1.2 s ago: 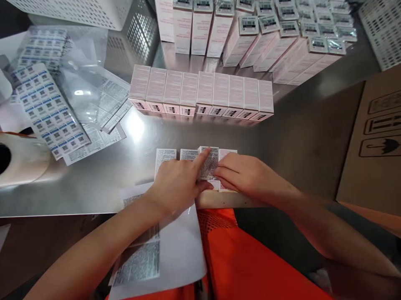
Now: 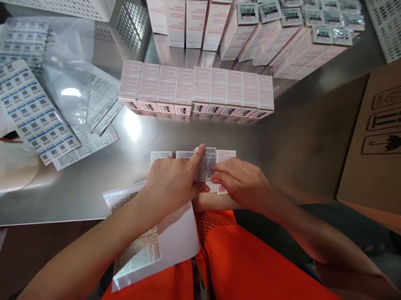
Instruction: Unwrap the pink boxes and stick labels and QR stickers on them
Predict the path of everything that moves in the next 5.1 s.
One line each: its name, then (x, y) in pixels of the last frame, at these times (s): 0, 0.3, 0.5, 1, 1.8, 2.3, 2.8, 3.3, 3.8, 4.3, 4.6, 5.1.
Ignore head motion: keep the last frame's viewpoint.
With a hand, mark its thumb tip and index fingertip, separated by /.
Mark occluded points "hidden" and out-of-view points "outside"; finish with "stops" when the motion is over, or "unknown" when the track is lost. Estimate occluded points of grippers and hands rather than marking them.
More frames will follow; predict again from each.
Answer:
white backing sheet with text labels: (154, 238) (154, 237) (153, 237) (154, 236) (154, 232) (155, 230) (153, 233) (151, 231) (181, 183) (105, 179) (117, 186) (88, 168)
clear printed text label: hidden hidden hidden hidden hidden hidden hidden hidden (180, 224) (148, 211) (153, 214) (151, 229)
left hand: (202, 183)/(200, 145) (203, 183)/(200, 145) (203, 184)/(200, 145) (203, 183)/(200, 146) (204, 183)/(200, 145) (203, 183)/(199, 145) (200, 186)/(199, 144) (196, 185)/(196, 146) (141, 160)/(126, 111) (51, 201)/outside (73, 203)/outside (46, 234)/(34, 214)
right hand: (219, 174)/(215, 177) (221, 172)/(214, 173) (223, 172)/(215, 171) (225, 173)/(217, 172) (216, 182)/(214, 186) (223, 204)/(221, 197) (225, 213)/(231, 209) (208, 232)/(213, 208) (215, 169)/(230, 156) (167, 205)/(196, 138) (152, 206)/(135, 187) (153, 203)/(144, 191)

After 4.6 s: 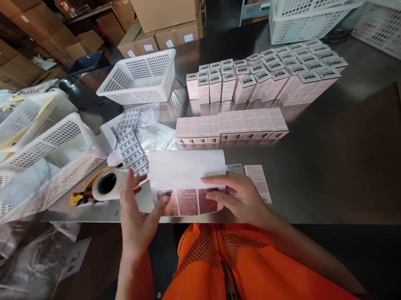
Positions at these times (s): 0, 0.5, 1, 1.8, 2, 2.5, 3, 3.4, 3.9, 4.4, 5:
white backing sheet with text labels: (188, 183) (179, 171) (187, 224) (216, 213) (217, 212) stops
clear printed text label: (209, 201) (210, 206) (212, 213) (223, 204) (224, 203) (224, 198) (224, 196) (220, 198) stops
left hand: (164, 195)/(129, 169) (159, 206)/(157, 193) (159, 208)/(157, 212) (208, 192)/(202, 200) (210, 192)/(209, 198) (213, 189)/(209, 196) (212, 189)/(208, 199) (208, 190)/(204, 200) (208, 190)/(205, 197) (207, 190)/(204, 197) (211, 192)/(205, 203)
right hand: (209, 193)/(200, 181) (209, 191)/(205, 182) (213, 197)/(210, 191) (226, 189)/(224, 193) (227, 192)/(227, 195) (236, 188)/(231, 190) (237, 184)/(233, 189) (232, 189)/(227, 189) (236, 188)/(226, 191) (232, 187)/(223, 191) (232, 188)/(226, 193)

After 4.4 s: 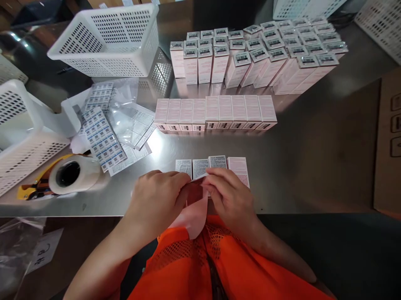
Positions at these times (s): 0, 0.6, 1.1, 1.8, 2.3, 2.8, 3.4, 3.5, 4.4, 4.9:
white backing sheet with text labels: (193, 208) (195, 209) (195, 209) (175, 209) (170, 208) (192, 205) (216, 214) (216, 215) (212, 217) (213, 216)
clear printed text label: (195, 193) (196, 194) (196, 195) (190, 198) (180, 192) (276, 199) (251, 169) (251, 170) (240, 175) (240, 174)
left hand: (185, 184)/(182, 191) (188, 186)/(182, 197) (190, 186)/(182, 197) (188, 187)/(177, 195) (193, 172)/(192, 180) (196, 162)/(202, 170) (243, 179)/(235, 192) (241, 181)/(233, 194) (233, 182)/(231, 199) (232, 181)/(232, 198)
right hand: (212, 182)/(202, 185) (212, 182)/(205, 188) (212, 184)/(205, 190) (204, 184)/(194, 186) (191, 198)/(184, 201) (278, 205)/(304, 201) (258, 171)/(259, 155) (260, 166)/(259, 156) (240, 158)/(243, 161) (239, 158)/(242, 161)

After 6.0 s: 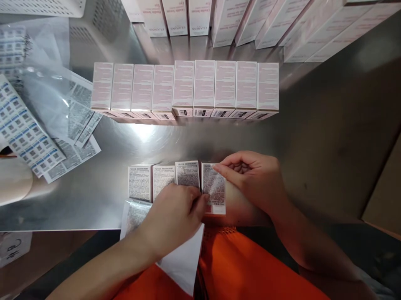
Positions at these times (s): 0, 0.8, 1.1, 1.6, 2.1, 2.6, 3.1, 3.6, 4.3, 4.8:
small pink box: (140, 183) (140, 183) (140, 183) (140, 183) (140, 183) (140, 183) (140, 183) (121, 189) (124, 187) (128, 176)
small pink box: (164, 179) (164, 179) (164, 179) (164, 179) (164, 179) (164, 179) (164, 179) (162, 189) (150, 179) (150, 179)
small pink box: (188, 175) (188, 175) (188, 175) (188, 175) (188, 175) (188, 175) (188, 175) (182, 191) (177, 190) (152, 193)
small pink box: (214, 188) (214, 188) (214, 188) (214, 188) (214, 188) (214, 188) (214, 188) (214, 188) (197, 192) (184, 194)
white backing sheet with text labels: (168, 250) (167, 249) (164, 248) (144, 234) (139, 244) (91, 284) (45, 259) (14, 240) stops
left hand: (201, 193)/(200, 215) (203, 195)/(201, 213) (206, 203)/(191, 217) (211, 212)/(209, 192) (211, 227)/(215, 195) (191, 257)/(198, 224) (138, 215)/(135, 183) (135, 207)/(112, 155) (134, 207)/(121, 157) (142, 204)/(139, 156)
right hand: (215, 163)/(220, 168) (216, 165)/(219, 159) (221, 163)/(238, 136) (216, 171)/(225, 144) (215, 168)/(218, 153) (223, 177)/(232, 147) (154, 226)/(155, 203) (168, 209)/(151, 166) (177, 212)/(157, 154) (177, 220)/(148, 148)

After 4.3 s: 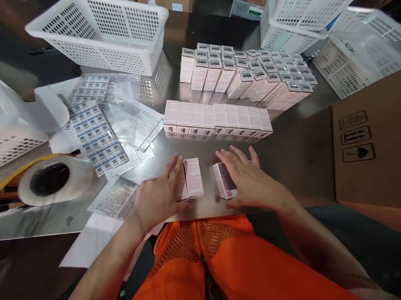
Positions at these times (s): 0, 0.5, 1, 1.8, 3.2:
small pink box: (180, 182) (183, 173) (191, 178) (170, 144) hidden
small pink box: (194, 178) (194, 178) (202, 178) (182, 145) hidden
small pink box: (224, 180) (216, 177) (220, 178) (198, 146) hidden
small pink box: (242, 177) (235, 178) (234, 177) (211, 147) hidden
left hand: (188, 199)/(181, 158) (195, 195)/(192, 158) (197, 194)/(194, 158) (174, 157)/(164, 136) (106, 192)/(110, 187)
right hand: (224, 199)/(214, 153) (230, 200)/(220, 144) (235, 198)/(224, 149) (198, 163)/(203, 136) (70, 107)/(58, 96)

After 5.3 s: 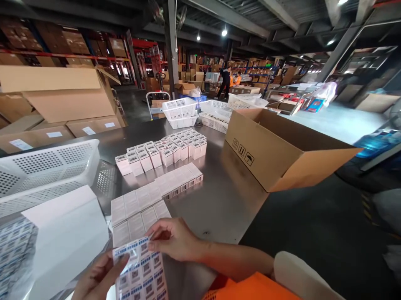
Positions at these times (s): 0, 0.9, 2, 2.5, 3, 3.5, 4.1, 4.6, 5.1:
sheet of blue QR stickers: (140, 273) outside outside outside outside outside outside outside outside
small QR sticker: (145, 246) (161, 209) hidden (142, 217) stops
small QR sticker: hidden (108, 270) (108, 264) (98, 267) (120, 241) (137, 219) (141, 219) (144, 220) (129, 225)
left hand: (131, 259)/(127, 251) (107, 271)/(107, 286) (109, 264)/(107, 278) (94, 264)/(95, 287) (88, 263)/(93, 280) (91, 261)/(90, 285) (93, 262)/(92, 286) (95, 261)/(94, 285) (93, 261)/(98, 277)
right hand: (143, 255)/(144, 237) (159, 207)/(167, 193) (140, 225)/(142, 215) (104, 271)/(109, 255) (129, 243)/(128, 243) (143, 216)/(147, 200) (148, 216)/(151, 202) (152, 217)/(151, 203) (102, 264)/(98, 259)

